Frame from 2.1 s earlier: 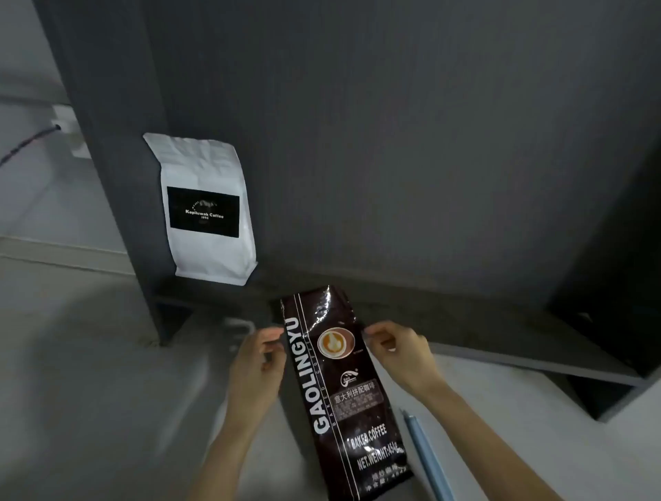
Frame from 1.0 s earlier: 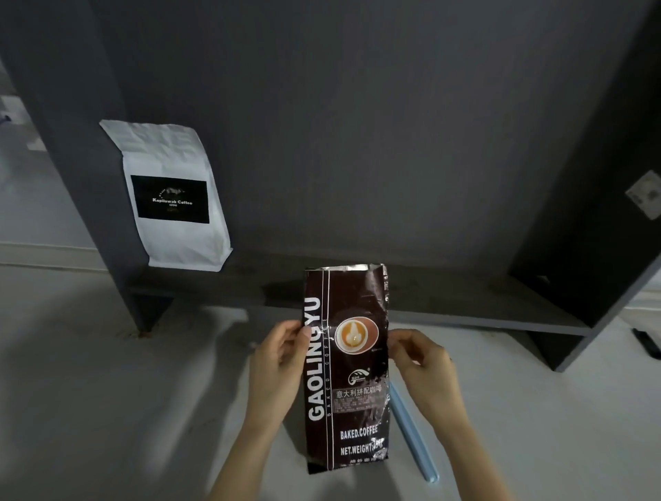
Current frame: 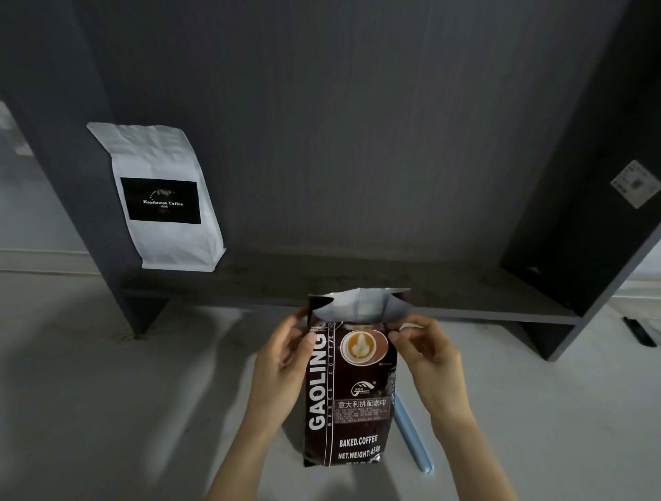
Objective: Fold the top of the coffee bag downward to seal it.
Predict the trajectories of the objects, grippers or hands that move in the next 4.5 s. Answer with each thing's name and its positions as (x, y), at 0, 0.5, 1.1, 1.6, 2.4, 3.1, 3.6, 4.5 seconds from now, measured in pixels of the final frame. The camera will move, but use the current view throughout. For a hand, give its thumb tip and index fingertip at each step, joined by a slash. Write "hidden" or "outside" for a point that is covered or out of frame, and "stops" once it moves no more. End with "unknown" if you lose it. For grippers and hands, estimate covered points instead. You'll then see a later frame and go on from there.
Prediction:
dark brown coffee bag: (351, 382) (350, 397) (348, 396) (347, 396) (350, 403) stops
left hand: (314, 333)/(318, 312) (300, 357)/(324, 339) (318, 349)/(326, 335) (324, 364)/(327, 342) (322, 369)/(332, 359) (324, 371)/(329, 373) (329, 348)/(338, 354) (323, 348)/(333, 357)
right hand: (391, 333)/(394, 325) (401, 335)/(390, 333) (390, 349)/(386, 328) (377, 357)/(377, 341) (382, 365)/(385, 372) (385, 370)/(381, 377) (390, 375)/(390, 388) (409, 428)/(410, 414)

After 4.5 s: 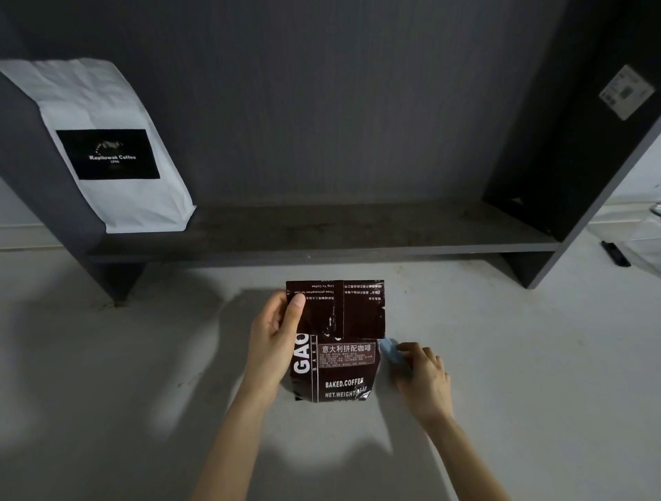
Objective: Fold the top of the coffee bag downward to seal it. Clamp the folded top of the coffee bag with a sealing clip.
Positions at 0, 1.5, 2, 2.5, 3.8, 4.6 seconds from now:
light blue sealing clip: (393, 356) (365, 305) (362, 310) (370, 315) (329, 299) (327, 299)
left hand: (303, 294)/(313, 300) (304, 281)/(324, 288) (301, 281)/(323, 287) (297, 282)/(320, 286) (308, 310)/(308, 297) (307, 311)/(308, 296)
right hand: (396, 361)/(397, 349) (374, 319)/(364, 298) (375, 329)/(364, 307) (405, 323)/(398, 316) (364, 296)/(363, 273) (363, 296)/(363, 281)

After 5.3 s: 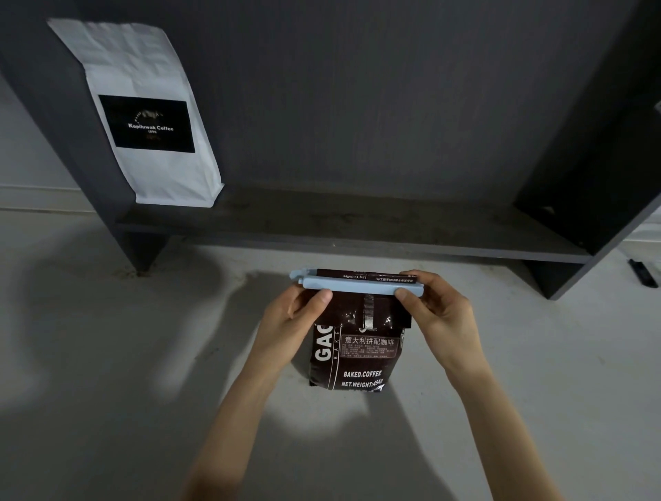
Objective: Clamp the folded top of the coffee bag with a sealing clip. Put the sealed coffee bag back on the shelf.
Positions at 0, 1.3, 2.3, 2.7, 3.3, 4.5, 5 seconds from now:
dark brown coffee bag: (357, 332) (361, 336) (352, 321) (349, 319) (339, 305) (258, 157) (259, 158)
light blue sealing clip: (359, 285) (362, 291) (347, 266) (343, 261) (334, 241) (245, 100) (247, 100)
left hand: (329, 291)/(333, 277) (326, 290)/(322, 288) (336, 340)/(331, 317) (325, 336)/(331, 322) (309, 307)/(307, 325) (226, 160)/(236, 165) (226, 162)/(236, 166)
right hand: (394, 290)/(399, 277) (400, 294)/(406, 280) (390, 322)/(387, 311) (380, 339)/(383, 312) (373, 317)/(373, 300) (287, 168)/(290, 152) (286, 172)/(290, 158)

